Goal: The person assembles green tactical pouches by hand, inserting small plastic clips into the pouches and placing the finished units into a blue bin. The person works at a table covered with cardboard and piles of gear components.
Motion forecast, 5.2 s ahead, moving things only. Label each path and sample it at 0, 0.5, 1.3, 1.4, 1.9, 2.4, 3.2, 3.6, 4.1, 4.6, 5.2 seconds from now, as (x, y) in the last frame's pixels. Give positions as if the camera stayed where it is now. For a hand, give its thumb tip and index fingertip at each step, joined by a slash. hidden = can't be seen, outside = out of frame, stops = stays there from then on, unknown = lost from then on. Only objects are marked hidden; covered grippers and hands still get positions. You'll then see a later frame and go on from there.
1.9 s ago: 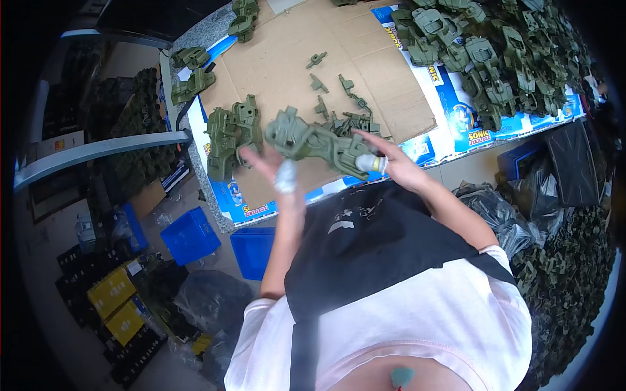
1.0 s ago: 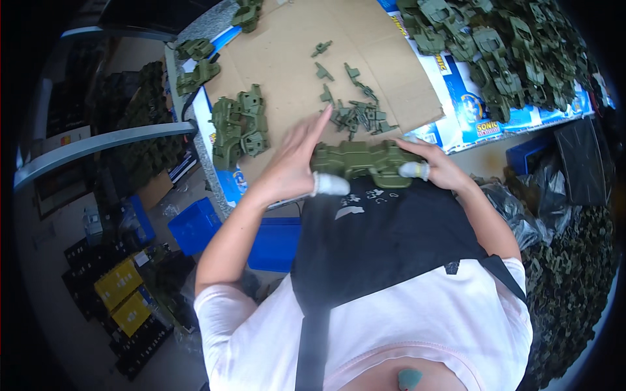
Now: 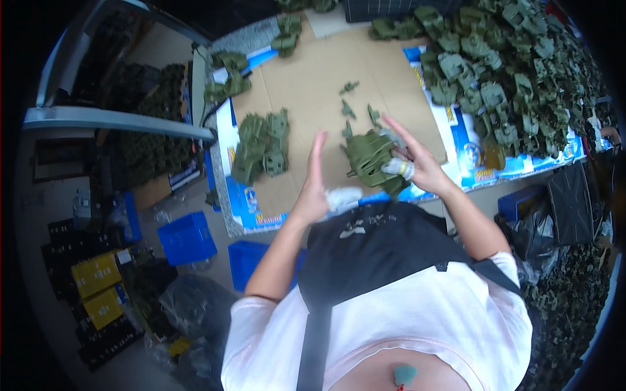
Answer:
assembled green plastic body: (376, 159) (406, 189) hidden hidden hidden hidden hidden hidden hidden hidden hidden
green plastic half shell: (247, 152) (247, 153) (246, 156) (256, 153) (345, 149) (375, 192) (340, 161) (319, 158) (288, 177) (311, 174) (349, 187)
green plastic half shell: (250, 145) (248, 147) (245, 150) (253, 147) (340, 140) (374, 188) (357, 156) (388, 141) (424, 126) stops
small green plastic clip: (349, 87) (349, 87) (349, 87) (349, 87) (349, 87) (349, 87) (349, 87) (349, 87) (349, 87) (373, 202) (382, 150)
left hand: (360, 190)/(334, 133) (379, 201)/(371, 147) (257, 170)/(220, 155) (259, 177)/(234, 150) (331, 181)/(330, 154) (340, 208)/(359, 197) (339, 189)/(313, 151) (331, 188)/(302, 161) (270, 171)/(292, 161) (296, 157)/(315, 156) (357, 179)/(358, 160)
right hand: (389, 165)/(386, 117) (422, 201)/(428, 158) (499, 98)/(502, 75) (501, 98)/(501, 76) (353, 158)/(341, 146) (395, 199)/(377, 172) (367, 194)/(371, 150) (392, 176)/(405, 136) (363, 97)/(355, 80) (392, 199)/(381, 193) (400, 173)/(383, 162)

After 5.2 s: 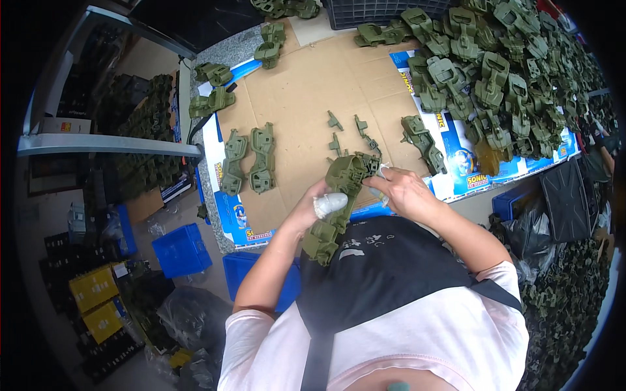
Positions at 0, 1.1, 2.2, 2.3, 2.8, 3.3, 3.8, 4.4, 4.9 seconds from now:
green plastic half shell: (337, 205) (324, 168) (275, 186) (280, 182) (282, 182) (347, 198) (356, 208) (358, 215) (352, 200)
small green plastic clip: (335, 120) (335, 120) (335, 120) (336, 120) (342, 122) (378, 240) (377, 229) (373, 233) hidden
left hand: (345, 198)/(347, 177) (316, 164)/(315, 154) (255, 179)/(277, 169) (259, 173)/(282, 165) (262, 178)/(283, 169) (347, 184)/(348, 185) (358, 187)/(361, 183) (358, 194)/(361, 190) (347, 184)/(356, 183)
right hand: (390, 191)/(372, 180) (434, 170)/(441, 143) (339, 128)/(343, 121) (341, 127)/(342, 120) (348, 132)/(350, 120) (388, 236)/(373, 234) (390, 237)/(380, 232) (391, 240)/(380, 240) (389, 229)/(367, 215)

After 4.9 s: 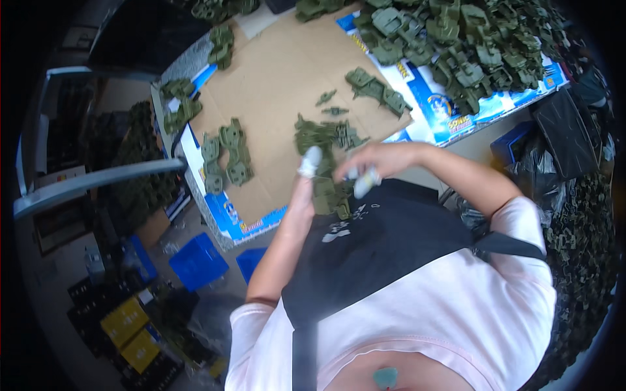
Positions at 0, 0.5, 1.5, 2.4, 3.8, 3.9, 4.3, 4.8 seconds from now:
green plastic half shell: (323, 168) (285, 148) (273, 154) (337, 198) (336, 194) (333, 195) (332, 195) (338, 186)
green plastic half shell: (378, 91) (308, 122) (277, 143) (344, 195) (343, 193) (341, 193) (340, 193) (344, 180)
left hand: (312, 153)/(325, 151) (288, 142)/(265, 128) (277, 147)/(261, 141) (343, 198)/(350, 169) (341, 190)/(346, 163) (341, 192)/(347, 165) (335, 198)/(341, 166) (322, 204)/(306, 161)
right hand: (365, 190)/(339, 180) (342, 156)/(336, 128) (323, 161)/(314, 131) (363, 193)/(352, 172) (377, 188)/(362, 173) (377, 187)/(363, 171) (354, 185)/(349, 164) (384, 146)/(389, 105)

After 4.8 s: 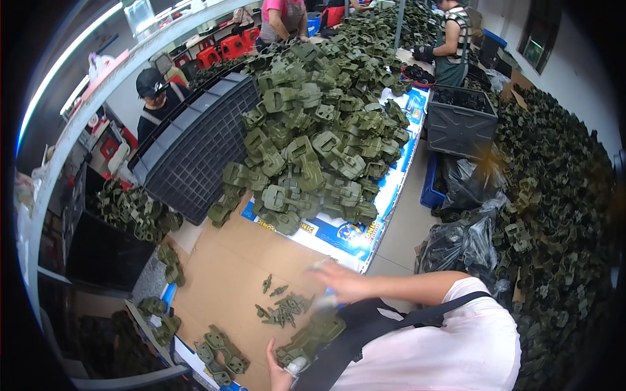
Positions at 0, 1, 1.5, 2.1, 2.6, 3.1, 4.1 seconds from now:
green plastic half shell: (310, 342) (274, 340) (291, 338) (305, 340) (294, 326) (281, 290) (280, 266)
green plastic half shell: (313, 335) (274, 333) (291, 331) (302, 333) (291, 317) (281, 282) (285, 258)
left hand: (307, 360)/(278, 337) (266, 340)/(237, 333) (290, 347)/(262, 326) (311, 360)/(267, 339) (287, 361)/(223, 338) (277, 291)/(242, 278) (298, 274)/(238, 265)
right hand: (319, 302)/(306, 273) (272, 336)/(247, 305) (303, 334)/(270, 315) (333, 324)/(306, 315) (329, 328)/(313, 297) (314, 290)/(306, 270) (318, 272)/(316, 222)

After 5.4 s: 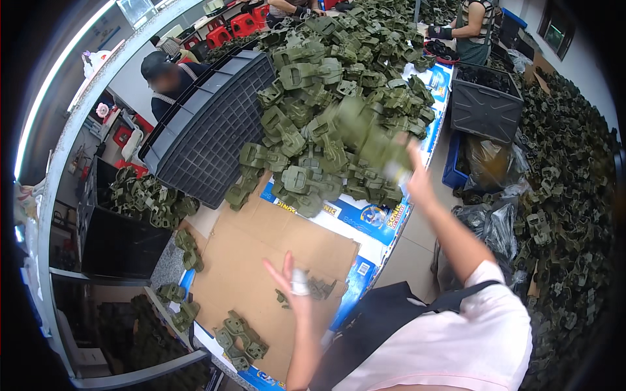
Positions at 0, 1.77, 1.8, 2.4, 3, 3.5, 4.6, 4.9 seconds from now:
green plastic half shell: (246, 336) (281, 308) (281, 309) (279, 355) (289, 338) (273, 351) stops
green plastic half shell: (246, 333) (283, 299) (284, 300) (333, 233) (340, 232) stops
left hand: (294, 268)/(265, 261) (298, 335)/(257, 324) (305, 333)/(257, 323) (261, 367)/(271, 344) (284, 333)/(272, 334) (322, 285)/(324, 275) (299, 303)/(294, 298) (308, 314)/(301, 311)
right hand: (386, 170)/(400, 142) (308, 316)/(289, 289) (310, 315)/(290, 285) (348, 240)/(335, 220) (355, 216)/(354, 208) (335, 279)/(336, 273) (337, 316)/(293, 279) (335, 314)/(292, 282)

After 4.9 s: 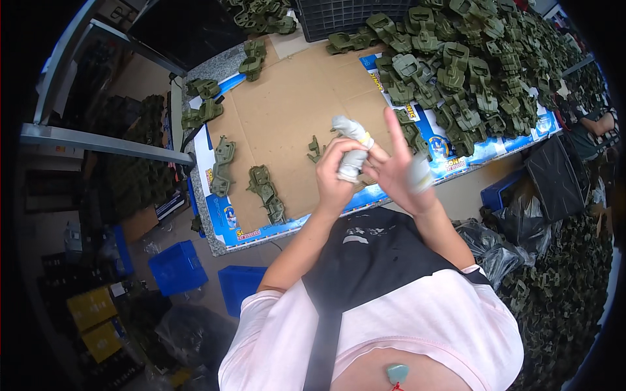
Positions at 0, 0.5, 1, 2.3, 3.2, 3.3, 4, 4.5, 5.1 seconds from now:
green plastic half shell: (266, 194) (266, 194) (266, 194) (266, 194) (266, 194) (266, 194) (268, 191) (300, 180) (326, 194)
small green plastic clip: hidden hidden hidden hidden (353, 156) (353, 156) (368, 164) (362, 181) (350, 161)
left hand: (365, 155)/(358, 149) (341, 144)/(349, 127) (341, 162)/(333, 151) (350, 188)/(351, 176) (348, 198)/(347, 186) (345, 202)/(344, 191) (270, 186)/(267, 182) (293, 168)/(291, 162) (341, 189)/(336, 163)
right hand: (425, 154)/(382, 112) (360, 170)/(343, 157) (374, 171)/(354, 131) (356, 177)/(368, 157) (342, 233)/(328, 182) (342, 233)/(329, 174) (378, 171)/(368, 163) (375, 190)/(370, 182) (371, 176)/(352, 165)

